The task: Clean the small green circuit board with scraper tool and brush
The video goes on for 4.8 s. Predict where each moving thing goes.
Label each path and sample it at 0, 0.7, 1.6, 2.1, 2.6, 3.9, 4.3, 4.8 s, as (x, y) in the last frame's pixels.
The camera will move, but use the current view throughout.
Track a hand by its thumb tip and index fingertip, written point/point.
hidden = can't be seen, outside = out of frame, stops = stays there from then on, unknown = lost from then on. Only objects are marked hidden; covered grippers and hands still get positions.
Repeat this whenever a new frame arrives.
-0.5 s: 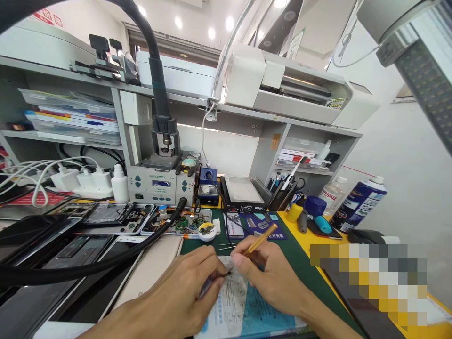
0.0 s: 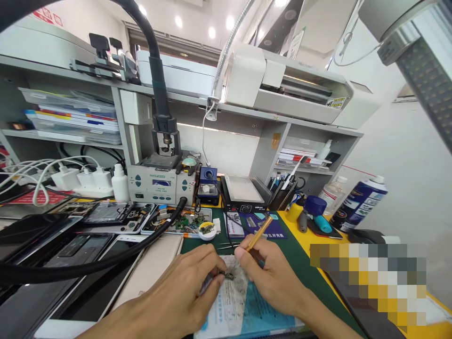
gold-handled brush: (254, 240) (254, 240) (255, 234) (253, 238) (252, 241) (254, 243) (252, 244) (260, 251)
right hand: (237, 247)/(242, 265) (238, 245)/(240, 259) (236, 245)/(246, 262) (230, 252)/(248, 266) (231, 256)/(235, 265) (236, 253)/(244, 269) (231, 256)/(238, 272) (232, 252)/(234, 263)

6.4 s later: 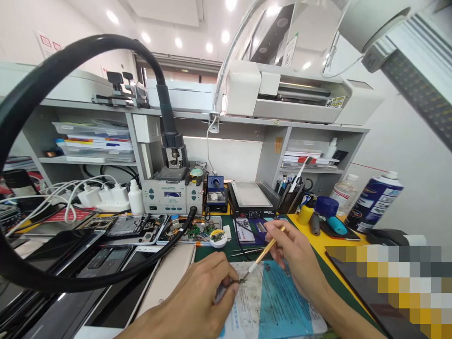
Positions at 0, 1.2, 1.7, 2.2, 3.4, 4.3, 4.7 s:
gold-handled brush: (263, 253) (269, 265) (266, 267) (266, 268) (274, 275) (274, 268) (274, 268)
right hand: (268, 222)/(267, 234) (264, 232)/(275, 253) (261, 243)/(274, 258) (261, 251)/(267, 262) (268, 283)/(270, 285) (275, 241)/(272, 242) (273, 253)/(274, 254)

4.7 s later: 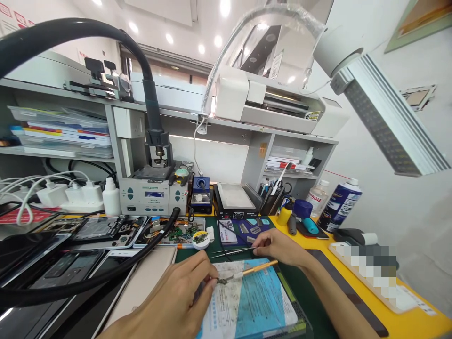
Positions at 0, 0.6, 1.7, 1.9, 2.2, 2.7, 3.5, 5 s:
perforated metal tweezers: (234, 251) (267, 228) (248, 250) (245, 255) stops
right hand: (253, 252)/(254, 253) (271, 213)/(270, 215) (241, 261)/(238, 263) (238, 266)/(234, 268) stops

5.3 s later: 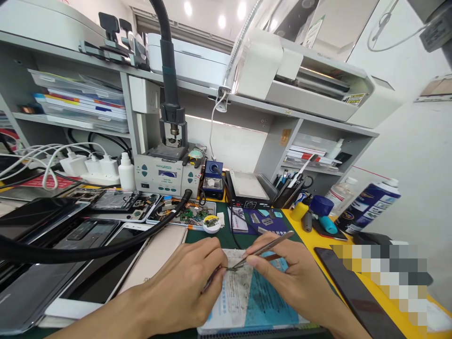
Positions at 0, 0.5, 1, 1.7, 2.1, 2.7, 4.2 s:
right hand: (251, 259)/(246, 259) (250, 259)/(245, 260) (251, 259)/(246, 260) (257, 252)/(255, 258) (258, 247)/(257, 259) (260, 242)/(257, 238) (274, 231)/(271, 237)

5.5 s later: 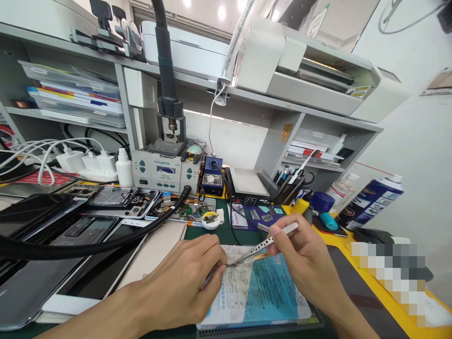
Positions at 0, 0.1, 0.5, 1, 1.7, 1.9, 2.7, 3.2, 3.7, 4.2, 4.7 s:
right hand: (272, 223)/(274, 234) (271, 223)/(274, 234) (268, 228)/(272, 235) (267, 231)/(275, 236) (266, 232)/(275, 237) (267, 232)/(276, 238) (267, 232)/(274, 237) (267, 232)/(274, 238) (266, 232)/(272, 237) stops

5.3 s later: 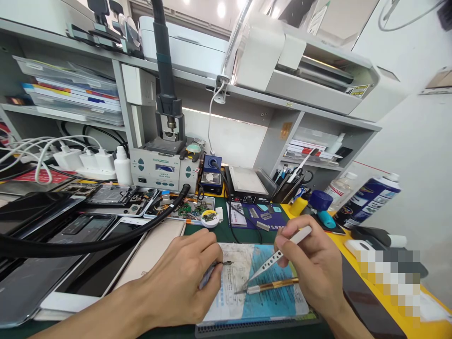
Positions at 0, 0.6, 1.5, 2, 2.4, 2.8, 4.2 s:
perforated metal tweezers: (276, 257) (272, 251) (270, 245) (265, 239) (266, 241) (264, 243) (265, 245)
right hand: (276, 232)/(283, 238) (273, 230)/(278, 236) (269, 233)/(270, 227) (254, 240)/(254, 252) (251, 240)/(250, 257) (252, 242)/(249, 260) (252, 247)/(246, 262)

